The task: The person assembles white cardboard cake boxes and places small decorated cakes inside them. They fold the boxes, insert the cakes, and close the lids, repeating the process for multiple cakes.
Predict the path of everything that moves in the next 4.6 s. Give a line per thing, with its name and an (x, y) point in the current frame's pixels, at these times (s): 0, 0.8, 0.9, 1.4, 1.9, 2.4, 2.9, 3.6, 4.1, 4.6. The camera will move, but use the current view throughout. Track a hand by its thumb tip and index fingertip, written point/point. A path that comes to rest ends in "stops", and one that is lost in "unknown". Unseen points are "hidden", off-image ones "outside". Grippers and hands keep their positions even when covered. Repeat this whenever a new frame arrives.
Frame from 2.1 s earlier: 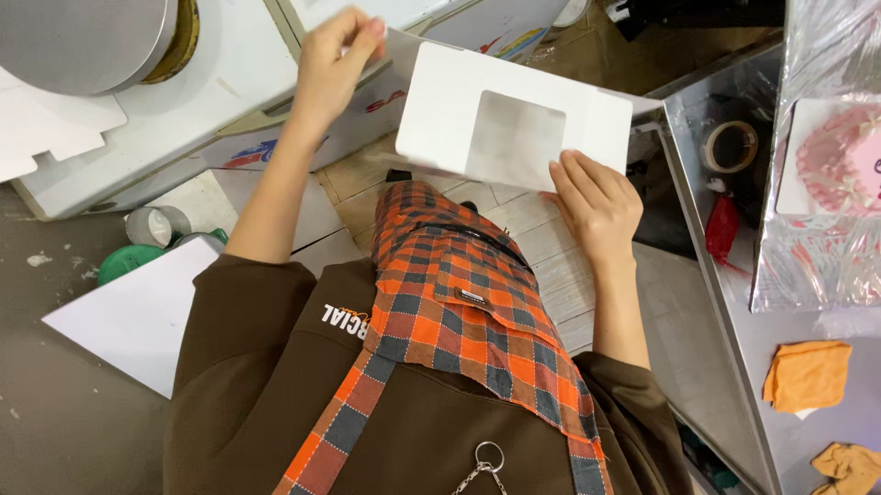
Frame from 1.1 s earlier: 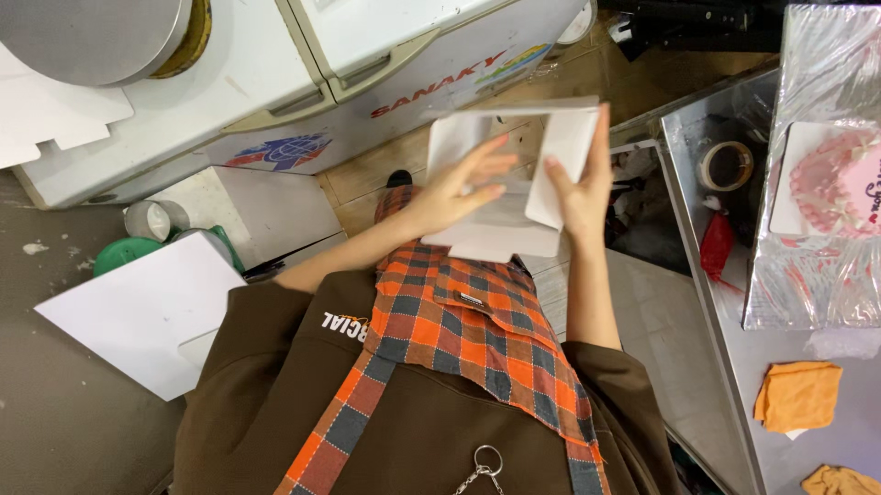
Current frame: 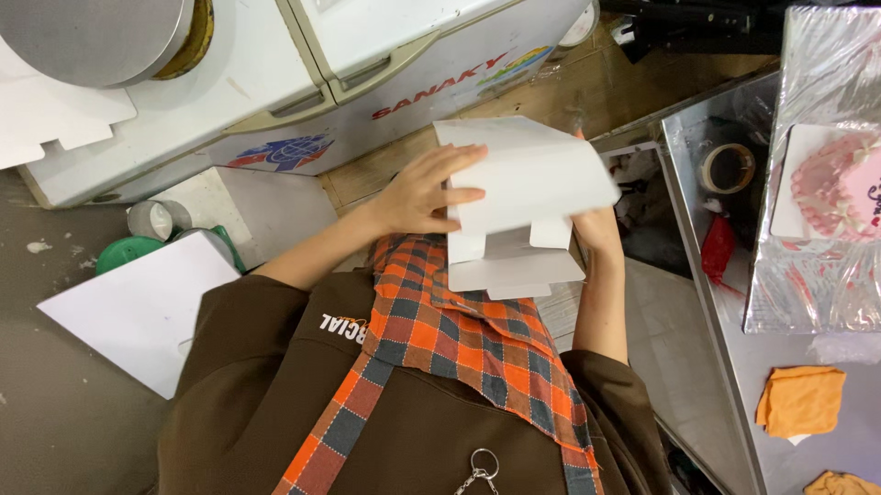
small white windowed cake box: (520, 199) (501, 171) (517, 141) (557, 151) (516, 210) (511, 210) (498, 194) (500, 192) (513, 182) (542, 119)
left hand: (464, 236)/(478, 193) (484, 162)/(489, 94) (493, 138)/(486, 67) (489, 150)/(466, 107) (474, 220)/(466, 204) (491, 209)/(498, 191) (482, 181)/(486, 164) (482, 178)/(482, 159) (476, 210)/(450, 154) (505, 137)/(502, 119)
right hand: (550, 188)/(576, 138) (631, 189)/(634, 173) (611, 194)/(623, 176) (560, 190)/(609, 102) (525, 237)/(539, 170) (507, 218)/(544, 153) (499, 200)/(544, 145) (501, 200)/(538, 142) (533, 185)/(561, 147) (546, 152)/(612, 112)

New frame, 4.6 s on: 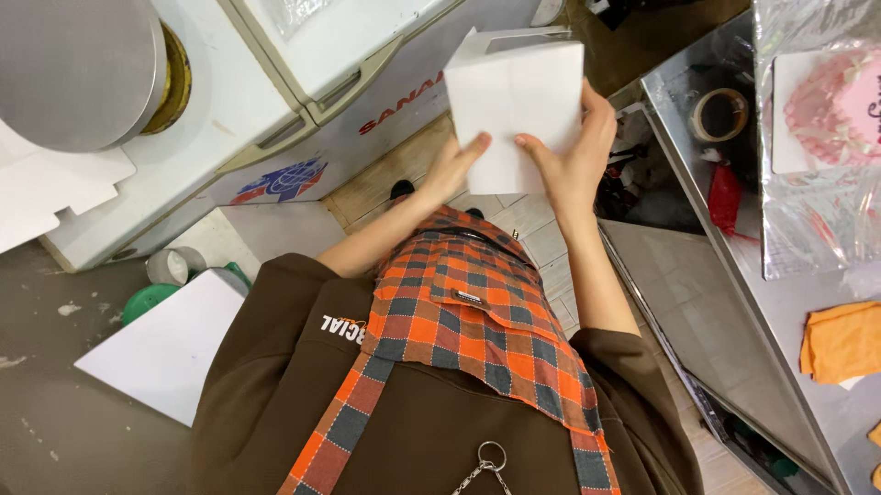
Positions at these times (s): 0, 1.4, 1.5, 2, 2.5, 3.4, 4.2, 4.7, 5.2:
small white windowed cake box: (515, 110) (554, 140) (557, 144) (552, 160) (529, 144) (421, 101) (108, 102) stops
left hand: (484, 134)/(480, 117) (484, 216)/(513, 108) (483, 219)/(514, 114) (498, 230)/(529, 135) (492, 162)/(501, 116) (357, 126)/(353, 115) (161, 139)/(35, 115) (386, 141)/(349, 74) (676, 217)/(703, 193)
right hand: (522, 140)/(578, 90) (646, 146)/(588, 119) (666, 143)/(579, 123) (615, 149)/(553, 154) (591, 162)/(592, 137) (503, 119)/(495, 80) (297, 127)/(283, 110) (655, 190)/(652, 178) (761, 281)/(783, 279)

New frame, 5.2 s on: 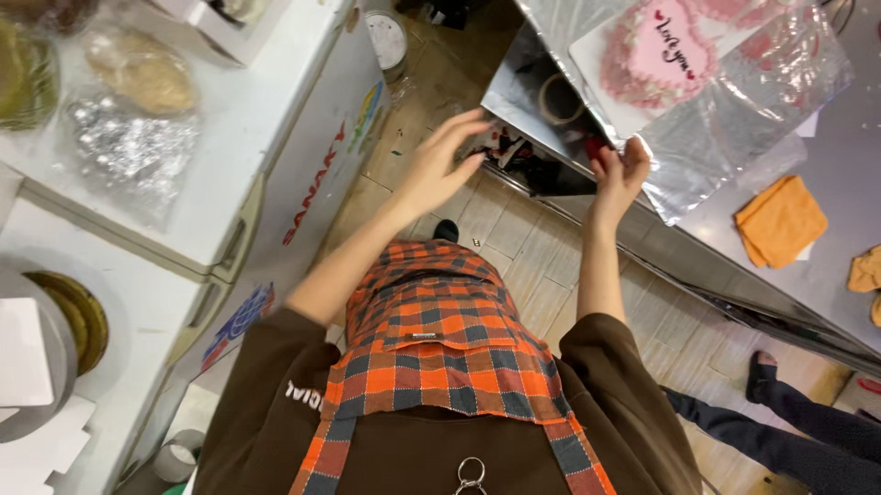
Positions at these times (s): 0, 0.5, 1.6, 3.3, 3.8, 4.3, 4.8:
small white windowed cake box: (19, 351) (19, 351) (19, 351) hidden hidden (49, 322) (83, 312)
pink heart-shaped "Love you" cake on a white board: (658, 52) (659, 64) (581, 89) outside outside outside outside
left hand: (478, 158)/(483, 125) (578, 70)/(573, 41) (500, 98)/(508, 94) unknown
right hand: (615, 153)/(634, 139) (627, 170)/(647, 151) (601, 181)/(618, 168) (170, 305)/(166, 295) (132, 314)/(128, 301) (68, 354)/(55, 350) (80, 360)/(87, 356)

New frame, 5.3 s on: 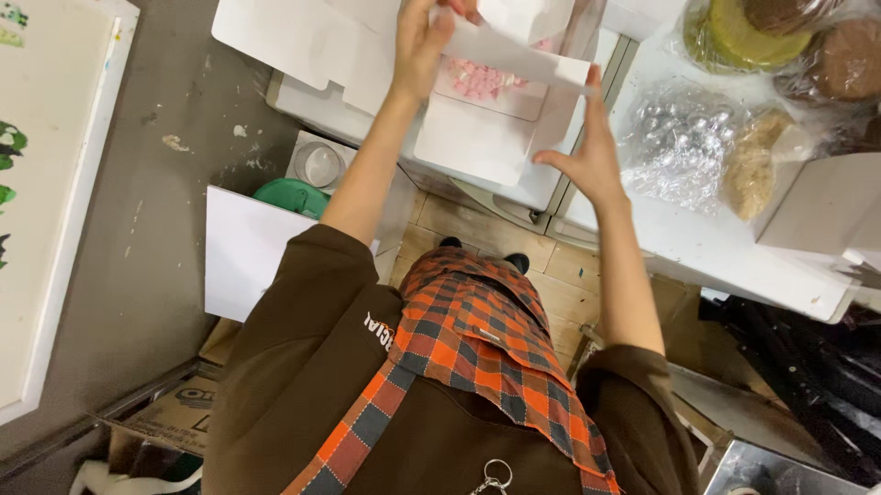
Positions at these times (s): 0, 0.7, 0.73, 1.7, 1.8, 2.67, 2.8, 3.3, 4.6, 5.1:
small white windowed cake box: (502, 76) (526, 65) (526, 67) (526, 66) (523, 65) (534, 65) (534, 64) (538, 34) (550, 63) (538, 68)
left hand: (443, 18)/outside (466, 38)/(450, 3) (465, 41)/(449, 5) (452, 170)/(458, 113) (465, 153)/(447, 129) (436, 134)/(431, 144) (378, 132)/(392, 145) (421, 141)/(429, 160) (390, 112)/(388, 110) (396, 107)/(399, 98)
right hand: (529, 168)/(593, 69) (562, 106)/(569, 107) (563, 105)/(571, 107) (562, 97)/(574, 77) (558, 96)/(576, 66) (554, 106)/(583, 72) (551, 109)/(584, 72) (554, 111)/(570, 86) (580, 107)/(580, 112) (569, 106)/(574, 105)

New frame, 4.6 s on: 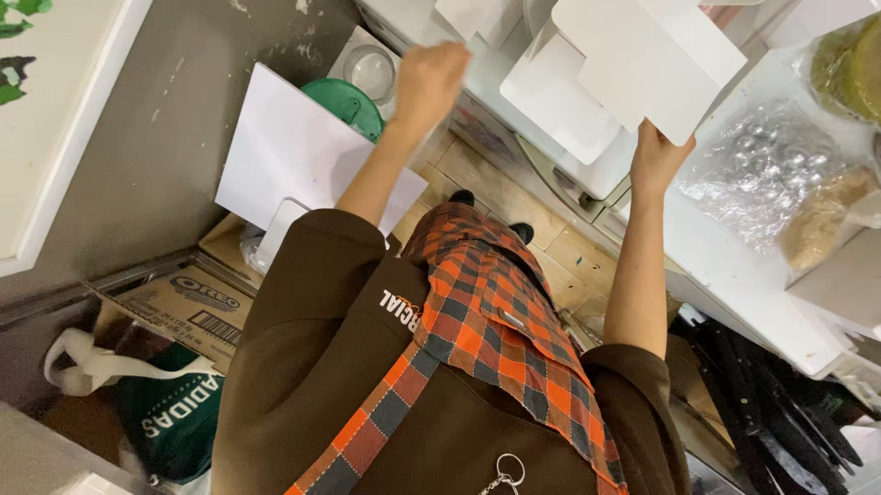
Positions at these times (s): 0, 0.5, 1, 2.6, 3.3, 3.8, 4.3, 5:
small white windowed cake box: (633, 58) (620, 60) (603, 76) (579, 23) (573, 37) (575, 36) (596, 34) outside
left hand: (464, 61)/(462, 58) (473, 57)/(481, 48) (518, 84)/(543, 50) (541, 23)/outside (545, 47)/(540, 49) (533, 40)/(539, 19) (565, 46)/outside unknown
right hand: (653, 112)/(651, 117) (641, 108)/(645, 108) (632, 94)/(642, 94) (588, 69)/(621, 1) unknown

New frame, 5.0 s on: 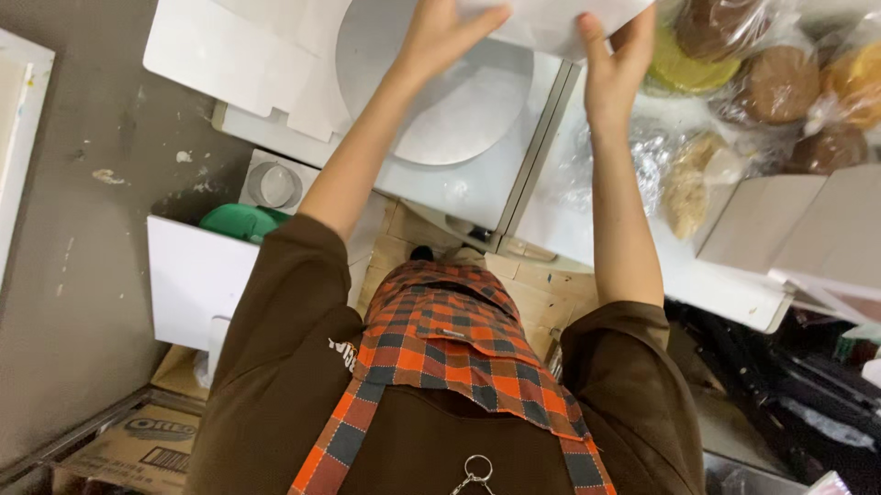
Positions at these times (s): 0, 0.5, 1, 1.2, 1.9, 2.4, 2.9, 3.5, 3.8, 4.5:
small white windowed cake box: (557, 21) outside outside outside hidden hidden hidden hidden hidden hidden
large flat white cardboard cake box blank: (248, 55) (248, 55) (244, 50) (222, 28) (530, 402) outside outside (620, 470) (621, 489) outside
right hand: (584, 17)/outside outside (588, 48)/(654, 28) (536, 123)/(583, 94) (453, 475)/(496, 437) outside outside outside outside outside

